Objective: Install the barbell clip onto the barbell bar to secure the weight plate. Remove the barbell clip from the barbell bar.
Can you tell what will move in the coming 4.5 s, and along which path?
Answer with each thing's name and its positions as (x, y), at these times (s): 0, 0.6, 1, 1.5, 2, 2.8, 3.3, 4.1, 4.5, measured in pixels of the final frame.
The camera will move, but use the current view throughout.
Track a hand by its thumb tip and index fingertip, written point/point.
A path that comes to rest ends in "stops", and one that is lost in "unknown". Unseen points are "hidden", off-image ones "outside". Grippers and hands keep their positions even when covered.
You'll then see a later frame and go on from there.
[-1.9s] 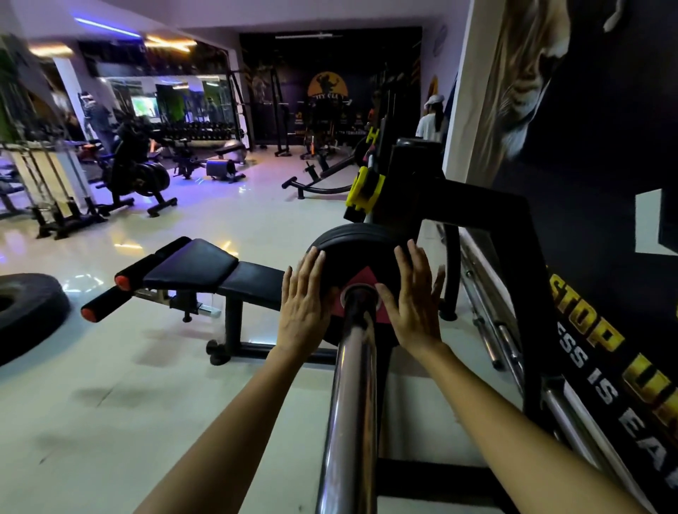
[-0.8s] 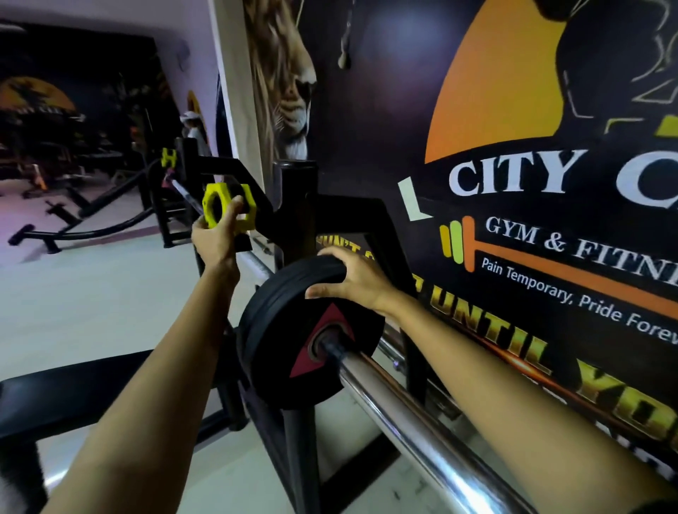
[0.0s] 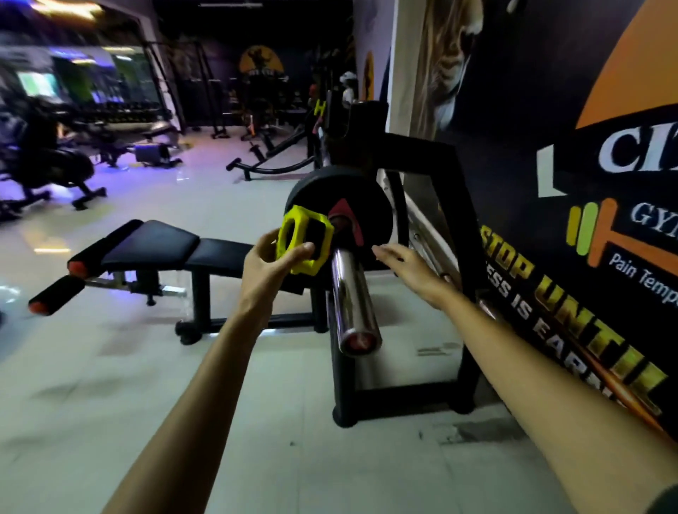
yellow barbell clip: (304, 240) (369, 354) (360, 336) (349, 275) (339, 220) (341, 230) stops
left hand: (310, 246)/(300, 230) (379, 388)/(342, 307) (325, 366)/(350, 361) (319, 286)/(332, 296) (325, 220)/(321, 233) (334, 214)/(327, 228) (326, 224)/(323, 233) (307, 243)/(316, 255) (186, 360)/(173, 352)
right hand: (374, 250)/(377, 249) (384, 357)/(378, 326) (381, 354)/(385, 315) (378, 285)/(378, 278) (351, 219)/(347, 238) (342, 189)/(361, 223) (354, 207)/(353, 230) (371, 252)/(351, 262) (247, 356)/(256, 345)

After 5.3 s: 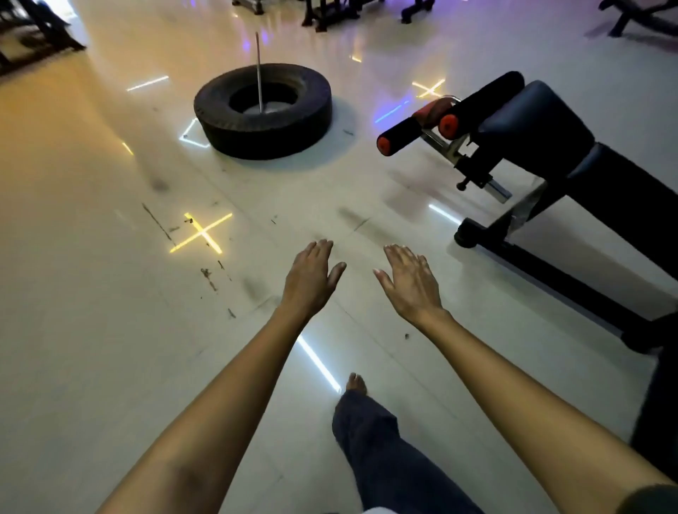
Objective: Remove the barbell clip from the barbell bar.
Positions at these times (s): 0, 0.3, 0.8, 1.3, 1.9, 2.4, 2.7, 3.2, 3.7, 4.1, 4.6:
left hand: (342, 261)/(328, 239) (316, 158)/(304, 142) (308, 70)/(304, 61) (358, 24)/(358, 19) outside outside outside outside outside outside outside
right hand: (378, 266)/(388, 243) (342, 163)/(351, 147) (322, 68)/(328, 57) (373, 27)/(381, 24) outside outside outside outside outside outside outside

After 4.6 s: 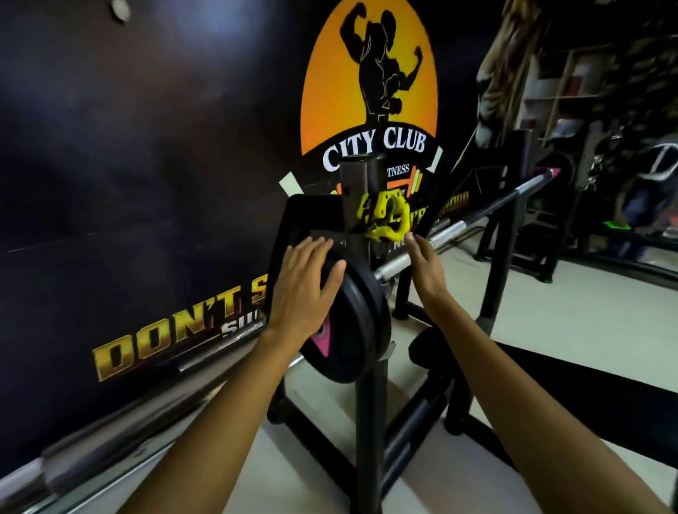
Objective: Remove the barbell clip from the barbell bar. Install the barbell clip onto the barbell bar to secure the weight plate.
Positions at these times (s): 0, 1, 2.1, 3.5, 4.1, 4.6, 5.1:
yellow barbell clip: (386, 216) (397, 218) outside (194, 372) (287, 321) stops
left hand: (341, 259)/(328, 239) (359, 248)/(335, 221) outside (188, 365)/(213, 351) (276, 304)/(302, 320) (284, 305)/(300, 314) (284, 306)/(300, 312)
right hand: (404, 237)/(408, 237) (421, 218)/(402, 216) outside (203, 396)/(238, 388) (303, 303)/(316, 341) (318, 306)/(318, 332) (323, 330)/(301, 350)

